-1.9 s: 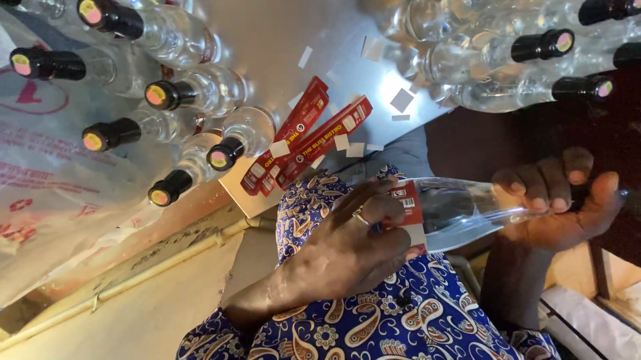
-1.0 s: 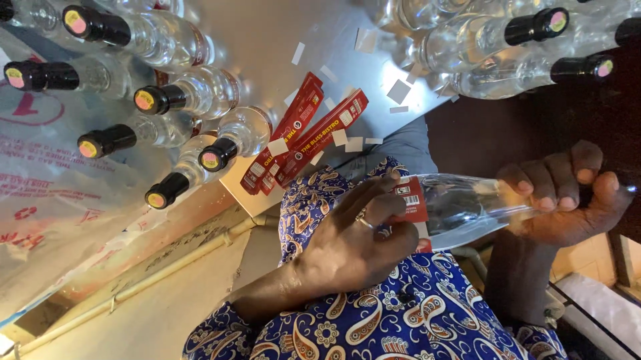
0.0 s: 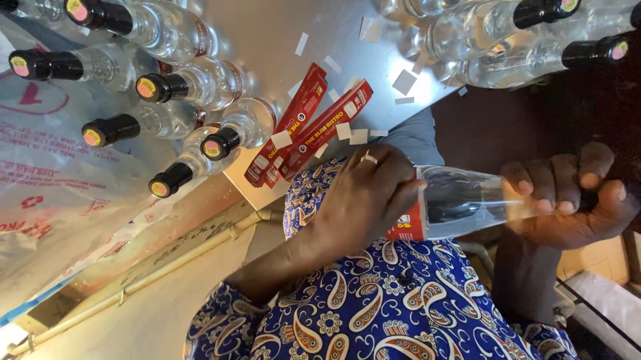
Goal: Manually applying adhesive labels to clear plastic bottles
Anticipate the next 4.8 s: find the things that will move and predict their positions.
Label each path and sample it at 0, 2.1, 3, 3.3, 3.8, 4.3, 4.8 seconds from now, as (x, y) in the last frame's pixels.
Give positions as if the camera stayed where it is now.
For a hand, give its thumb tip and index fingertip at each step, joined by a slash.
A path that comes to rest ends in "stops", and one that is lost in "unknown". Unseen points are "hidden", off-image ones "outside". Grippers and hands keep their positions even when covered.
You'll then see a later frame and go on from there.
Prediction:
red label strip: (408, 215) hidden outside outside hidden hidden hidden
red label strip: (295, 115) (295, 115) (295, 115) (295, 115) (295, 115) (308, 84) (320, 94)
left hand: (423, 186)/(402, 188) (266, 14)/(231, 16) outside outside outside outside (308, 52)/(293, 36)
right hand: (617, 187)/(589, 185) outside outside outside outside (309, 75)/(322, 61) (323, 78)/(326, 69)

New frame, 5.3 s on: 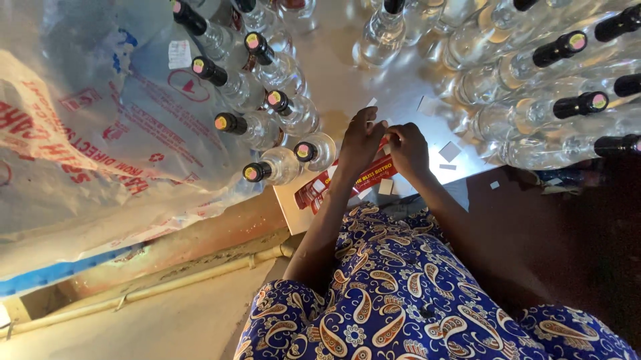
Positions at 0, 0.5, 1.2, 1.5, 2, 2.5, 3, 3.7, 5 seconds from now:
clear bottle with black cap: (385, 32) (385, 32) (385, 32) (385, 32) (385, 32) (385, 32) (385, 32) (384, 29) (393, 96)
red label strip: (382, 148) (462, 149) (519, 181) (524, 177) (476, 131) (601, 199) (505, 146) (582, 189) (386, 81)
left hand: (385, 122)/(377, 107) (444, 145)/(444, 136) (459, 164)/(465, 157) (457, 165)/(462, 160) (405, 85)/(376, 62) (522, 199)/(534, 188) (486, 172)/(487, 178) (408, 38)/(375, 4) (381, 122)/(378, 123)
right hand: (389, 134)/(389, 132) (511, 150)/(509, 128) (546, 174)/(526, 159) (485, 208)/(505, 182) (495, 198)/(498, 182) (520, 196)/(526, 182) (515, 226)/(528, 203) (589, 219)/(585, 217) (438, 96)/(443, 98)

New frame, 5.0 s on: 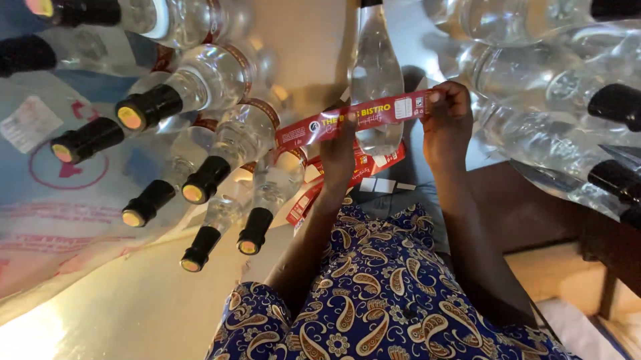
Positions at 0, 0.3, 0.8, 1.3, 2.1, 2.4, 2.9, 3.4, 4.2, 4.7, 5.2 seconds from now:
clear bottle with black cap: (376, 78) (378, 72) (375, 71) (371, 74) (361, 85) (380, 90) (388, 123) (409, 174) outside outside outside
red label strip: (359, 115) (361, 115) (359, 115) (354, 115) (334, 123) (337, 125) (351, 136) (378, 160) (417, 338) (423, 346) (425, 343)
left hand: (358, 124)/(355, 123) (355, 116)/(352, 112) (352, 115)/(348, 113) (342, 111)/(342, 110) (317, 126)/(328, 117) (339, 120)/(335, 108) (367, 137)/(359, 135) (378, 148)/(375, 149) (411, 321)/(407, 288) (421, 359)/(416, 341) (423, 343)/(415, 336)
right hand: (435, 90)/(440, 92) (425, 91)/(430, 90) (413, 90)/(417, 90) (398, 96)/(404, 89) (375, 125)/(375, 97) (375, 84)/(370, 60) (383, 68)/(372, 74) (436, 92)/(416, 102) (613, 284)/(577, 249) outside/(587, 345) outside/(584, 353)

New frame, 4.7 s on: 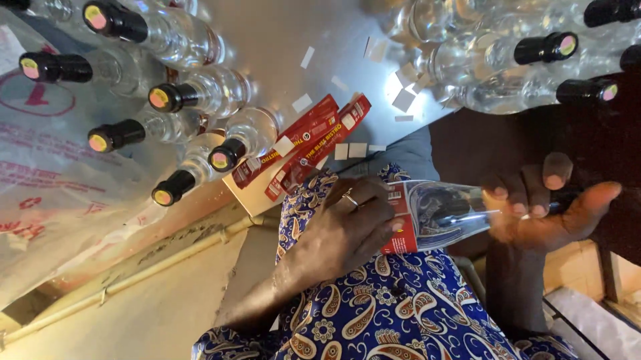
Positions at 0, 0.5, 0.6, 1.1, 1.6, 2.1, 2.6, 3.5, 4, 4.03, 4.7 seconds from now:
clear bottle with black cap: (449, 213) (450, 218) (448, 221) (450, 225) (433, 203) (253, 1) outside outside stops
red label strip: (400, 220) (402, 223) (400, 226) (402, 230) (395, 208) (241, 19) hidden hidden outside stops
red label strip: (322, 145) (322, 145) (322, 145) (322, 145) (322, 145) (322, 145) (322, 145) (333, 132) (375, 125) (377, 126) (381, 135)
left hand: (397, 225)/(391, 216) (399, 219)/(392, 217) (399, 220)/(385, 218) (415, 229)/(388, 204) (347, 180)/(354, 175) (336, 155)/(343, 160) (337, 159)/(338, 151) (325, 147)/(327, 139) (375, 131)/(375, 130) (378, 128)/(378, 127) (378, 145)/(379, 137)
right hand: (613, 192)/(550, 186) (604, 204)/(551, 200) (599, 209)/(551, 206) (604, 215)/(561, 209) (598, 180)/(566, 181) outside outside (350, 113)/(349, 104) (420, 132)/(418, 109) (422, 137)/(425, 106) (470, 144)/(458, 142)

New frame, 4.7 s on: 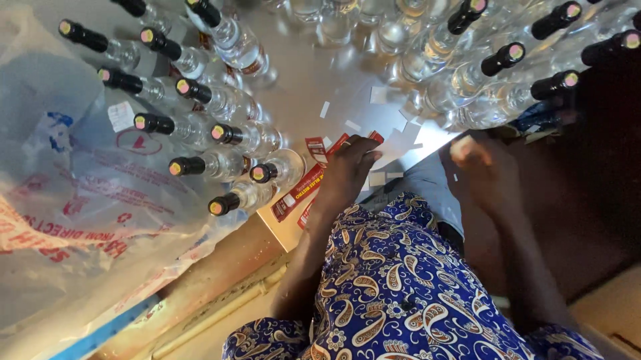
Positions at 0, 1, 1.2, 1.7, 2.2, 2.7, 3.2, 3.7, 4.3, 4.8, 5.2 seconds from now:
clear bottle with black cap: (335, 20) (335, 20) (335, 20) (335, 20) (335, 20) (335, 20) outside (329, 50) (338, 31) (341, 41) (344, 52)
red label strip: (386, 152) (434, 161) (427, 142) (436, 163) (400, 156) (417, 113) (497, 163) (360, 111) (336, 120) (339, 128) (339, 130)
left hand: (379, 154)/(381, 148) (429, 160)/(431, 126) (444, 167)/(447, 162) (434, 165)/(438, 158) (405, 151)/(411, 147) (403, 143)/(407, 117) (363, 10)/outside (347, 68)/(321, 66) (358, 108)/(337, 91) (336, 96)/(326, 102) (333, 102)/(324, 106)
right hand: (463, 146)/(454, 148) (470, 164)/(465, 142) (456, 170)/(465, 133) (451, 169)/(467, 132) (499, 180)/(487, 174) (484, 164)/(493, 149) (542, 151)/(544, 148) (410, 74)/(415, 70) (387, 89)/(389, 91) (387, 94)/(386, 97) (379, 93)/(378, 96)

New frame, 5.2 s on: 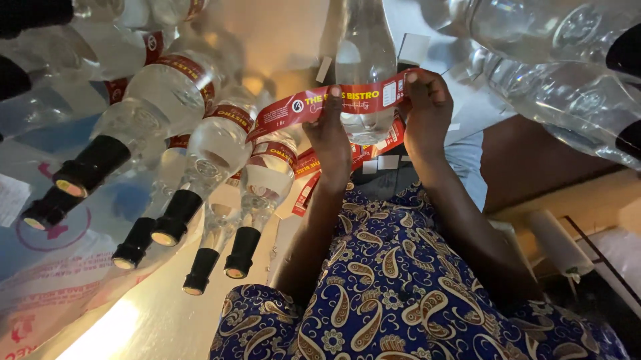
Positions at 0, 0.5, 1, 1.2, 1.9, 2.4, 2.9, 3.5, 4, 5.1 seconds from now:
clear bottle with black cap: (366, 62) (365, 64) (361, 64) (356, 68) (336, 93) (366, 165) outside outside outside outside
red label strip: (340, 100) (340, 99) (336, 100) (328, 101) (311, 103) (334, 127) (378, 269) (411, 331) (420, 332) (399, 338)
left hand: (336, 93)/(320, 88) (334, 92)/(319, 91) (330, 94)/(320, 91) (324, 92)/(322, 93) (311, 96)/(324, 92) (335, 120)/(338, 121) (369, 233)/(381, 202) (412, 353)/(396, 332) (424, 340)/(422, 333) (390, 349)/(393, 303)
right hand: (412, 75)/(409, 79) (405, 74)/(402, 76) (400, 76)/(396, 77) (392, 76)/(385, 66) (357, 126)/(358, 85) (350, 37)/(341, 35) (600, 260)/(530, 224) (603, 354)/(566, 347) (587, 355)/(565, 358) outside

